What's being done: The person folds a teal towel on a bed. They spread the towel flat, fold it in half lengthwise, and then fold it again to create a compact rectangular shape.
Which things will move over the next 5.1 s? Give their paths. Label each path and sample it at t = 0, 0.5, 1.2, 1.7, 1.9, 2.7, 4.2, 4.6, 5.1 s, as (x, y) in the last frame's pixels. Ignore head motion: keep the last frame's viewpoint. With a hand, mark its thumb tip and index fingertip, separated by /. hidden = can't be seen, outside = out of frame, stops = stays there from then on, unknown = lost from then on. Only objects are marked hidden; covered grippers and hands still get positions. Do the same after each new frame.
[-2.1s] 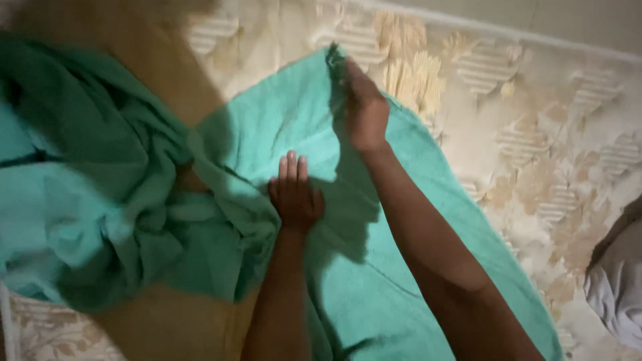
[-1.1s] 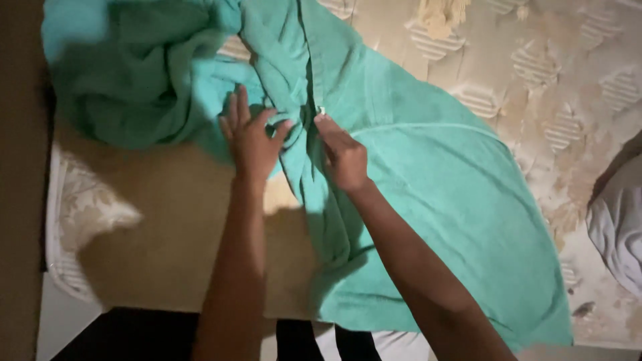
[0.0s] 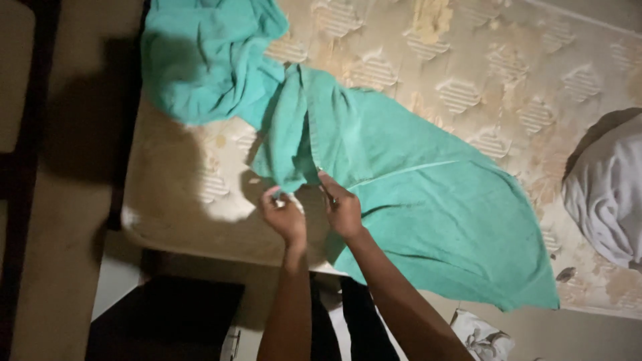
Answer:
teal towel: (411, 186) (408, 190) (445, 237) (455, 253) (454, 253) (466, 257) (463, 251) (476, 254) (509, 282)
left hand: (286, 193)/(280, 187) (285, 173)/(278, 173) (343, 226)/(337, 216) (353, 232)/(345, 225) (351, 230)/(345, 222) (371, 233)/(362, 200) (305, 211)/(297, 215) (296, 232)/(311, 221) (326, 253)/(326, 244)
right hand: (322, 188)/(319, 175) (321, 195)/(320, 182) (352, 236)/(369, 207) (357, 239)/(371, 218) (357, 239)/(367, 224) (388, 242)/(391, 226) (422, 261)/(421, 242) (438, 260)/(427, 243) (477, 243)/(478, 232)

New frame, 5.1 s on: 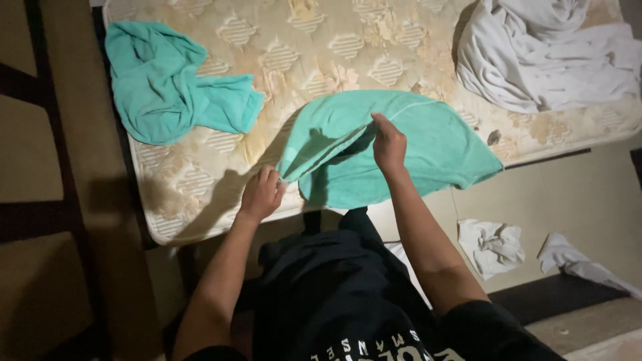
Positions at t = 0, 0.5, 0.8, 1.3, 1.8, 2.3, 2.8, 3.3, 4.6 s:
teal towel: (411, 140) (370, 156) (380, 140) (309, 152) (279, 158) (279, 164) (304, 160) (325, 148) (366, 163)
left hand: (282, 184)/(279, 178) (268, 172)/(262, 172) (229, 150)/(230, 158) (169, 146)/(171, 143) (173, 176)/(146, 164) (276, 212)/(281, 205) (276, 188)/(278, 185) (314, 172)/(317, 163) (476, 181)/(469, 178)
right hand: (378, 124)/(371, 115) (375, 115)/(367, 104) (340, 152)/(328, 144) (234, 223)/(227, 221) (196, 216)/(188, 204) (279, 191)/(281, 190) (358, 204)/(348, 197) (367, 172)/(363, 161) (489, 178)/(490, 172)

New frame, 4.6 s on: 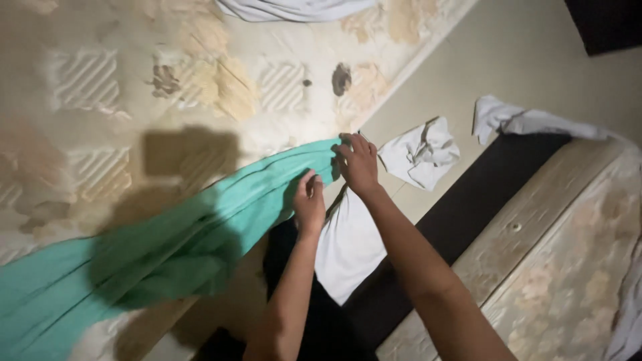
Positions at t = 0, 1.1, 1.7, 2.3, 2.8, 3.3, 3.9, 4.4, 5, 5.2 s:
teal towel: (160, 251) (128, 242) (128, 234) (112, 234) (74, 278) (54, 295) (73, 295) (58, 311) (38, 324) (39, 332)
left hand: (319, 180)/(313, 172) (327, 195)/(334, 193) (205, 248)/(169, 270) (242, 246)/(242, 245) (215, 258)/(228, 252) (213, 262)/(222, 254) (223, 247)/(234, 246) (218, 246)/(230, 241) (222, 261)/(232, 244) (224, 267)/(225, 257)
right hand: (337, 159)/(334, 151) (317, 200)/(312, 189) (259, 209)/(238, 206) (241, 203)/(230, 198) (233, 225)/(217, 221) (246, 252)/(221, 255) (250, 289)/(243, 273) (228, 274)/(199, 244) (243, 261)/(203, 241) (240, 268)/(199, 259)

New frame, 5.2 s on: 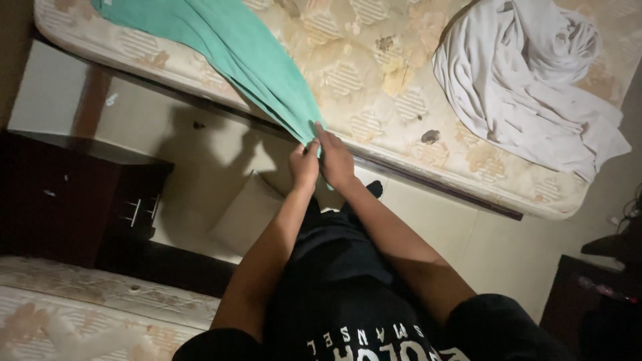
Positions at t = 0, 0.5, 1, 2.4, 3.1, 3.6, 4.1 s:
teal towel: (236, 45) (249, 53) (245, 50) (239, 55) (240, 60) stops
left hand: (317, 141)/(316, 142) (299, 138)/(295, 139) (329, 146)/(309, 154) (321, 150)/(316, 148) (320, 157)/(313, 159) (315, 163)/(309, 161) (317, 156)/(312, 159)
right hand: (319, 154)/(316, 123) (335, 167)/(331, 138) (333, 171)/(332, 161) (326, 161)/(323, 148) (332, 166)/(335, 163) (326, 170)/(328, 166) (321, 176)/(326, 170)

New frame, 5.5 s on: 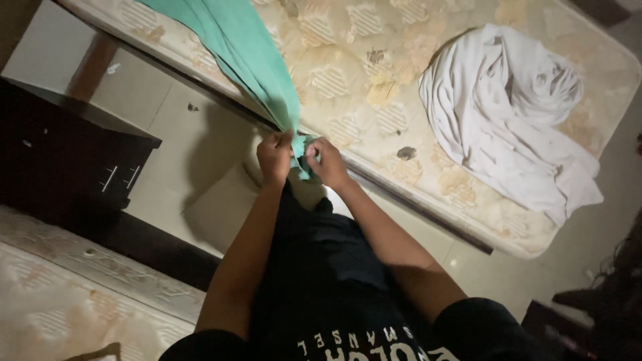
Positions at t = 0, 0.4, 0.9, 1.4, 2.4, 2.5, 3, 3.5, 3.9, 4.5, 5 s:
teal towel: (239, 42) (242, 50) (243, 48) (236, 41) (236, 33) (237, 30) (246, 38) (242, 46) (253, 46) (257, 39) (249, 40)
left hand: (287, 132)/(292, 141) (284, 137)/(287, 146) (292, 138)/(291, 144) (293, 136)/(295, 140) (309, 143)/(306, 153) (307, 143)/(306, 152) (296, 154)/(296, 159) (315, 187)/(320, 165) (330, 171)/(324, 165) (318, 169)/(314, 163) (328, 177)/(330, 179)
right hand: (307, 156)/(309, 155) (303, 156)/(301, 145) (301, 166)/(299, 159) (306, 159)/(307, 150) (318, 164)/(324, 153) (320, 165)/(323, 155) (320, 180)/(320, 175) (321, 175)/(320, 177) (342, 169)/(344, 167) (353, 179)/(361, 171) (342, 186)/(349, 179)

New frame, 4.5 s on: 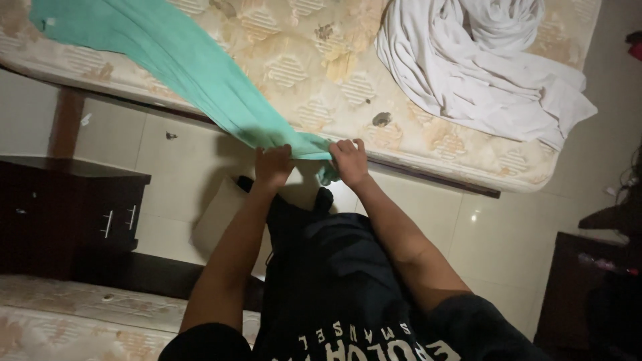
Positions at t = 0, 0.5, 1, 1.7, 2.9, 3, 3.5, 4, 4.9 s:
teal towel: (181, 55) (175, 58) (178, 63) (188, 76) (181, 75) (185, 72) (189, 71) (190, 68) (184, 67)
left hand: (292, 162)/(287, 157) (307, 165)/(312, 167) (314, 163)/(312, 166) (302, 168)/(302, 171) (302, 165)/(305, 172) (303, 164)/(306, 173) (294, 154)/(301, 162) (291, 144)/(291, 148) (278, 156)/(279, 157)
right hand: (330, 160)/(333, 151) (319, 171)/(323, 162) (316, 175)/(319, 165) (323, 168)/(321, 162) (315, 180)/(316, 168) (316, 182)/(319, 169) (321, 177)/(325, 169) (314, 176)/(324, 159) (331, 178)/(331, 171)

